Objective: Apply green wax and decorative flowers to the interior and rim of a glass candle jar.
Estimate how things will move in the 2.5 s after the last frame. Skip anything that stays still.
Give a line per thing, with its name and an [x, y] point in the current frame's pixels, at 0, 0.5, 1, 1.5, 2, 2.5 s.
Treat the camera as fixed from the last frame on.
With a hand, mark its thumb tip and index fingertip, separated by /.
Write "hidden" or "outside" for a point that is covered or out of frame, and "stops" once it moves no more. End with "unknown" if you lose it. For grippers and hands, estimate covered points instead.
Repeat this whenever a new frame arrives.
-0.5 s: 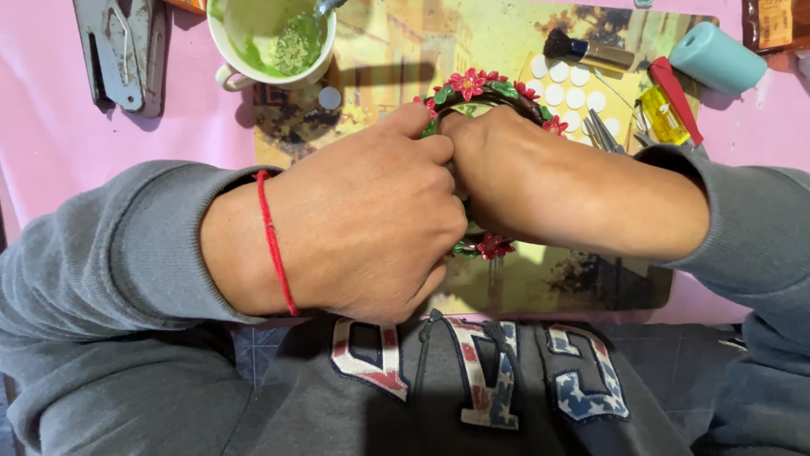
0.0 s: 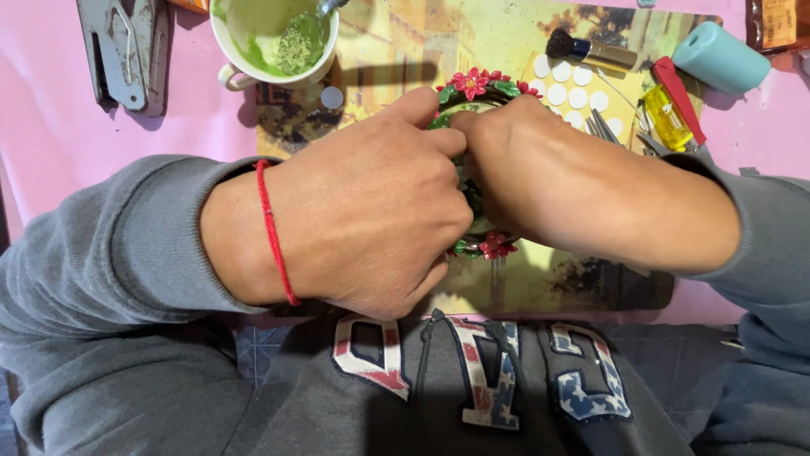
left hand: [443, 263]/[399, 241] [437, 257]/[411, 225] [473, 213]/[443, 221] [482, 198]/[467, 220] [477, 193]/[458, 204] [494, 199]/[467, 191]
right hand: [488, 181]/[471, 173] [499, 190]/[474, 151] [538, 228]/[512, 195] [565, 200]/[515, 154] [567, 171]/[520, 138] [586, 181]/[528, 160]

